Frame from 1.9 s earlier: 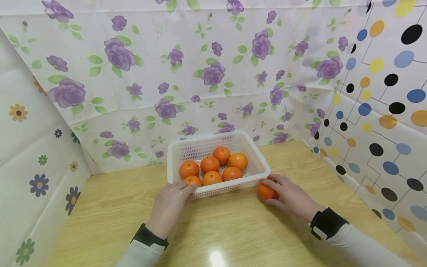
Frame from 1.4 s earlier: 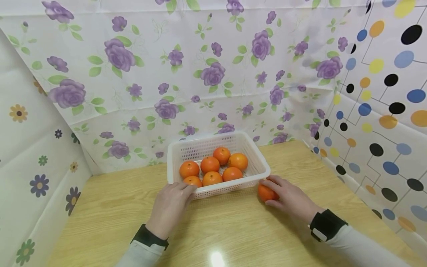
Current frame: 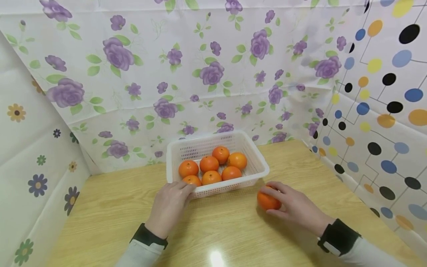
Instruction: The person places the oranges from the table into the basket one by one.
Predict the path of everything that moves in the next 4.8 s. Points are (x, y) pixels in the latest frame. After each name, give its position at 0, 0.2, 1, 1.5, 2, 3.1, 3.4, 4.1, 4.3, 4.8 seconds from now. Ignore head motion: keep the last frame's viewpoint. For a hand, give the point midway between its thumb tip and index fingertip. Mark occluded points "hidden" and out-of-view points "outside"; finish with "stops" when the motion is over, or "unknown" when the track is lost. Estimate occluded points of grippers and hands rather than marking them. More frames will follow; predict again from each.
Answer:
orange: (269, 200) (268, 200) (263, 195) (260, 189) (255, 179) (242, 157) (237, 156) (219, 151) (216, 150) (213, 149)
right hand: (260, 200) (259, 201) (254, 197) (251, 192) (247, 182) (233, 160) (228, 157) (212, 152) (209, 151) (205, 149)

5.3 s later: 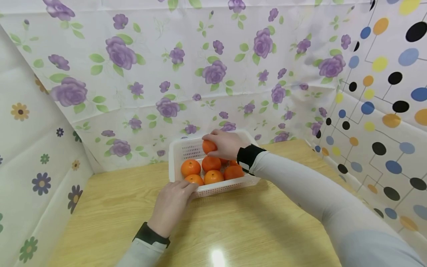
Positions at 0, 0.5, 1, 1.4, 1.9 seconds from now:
orange: (211, 147) (207, 148) (206, 149) (204, 149) (204, 157)

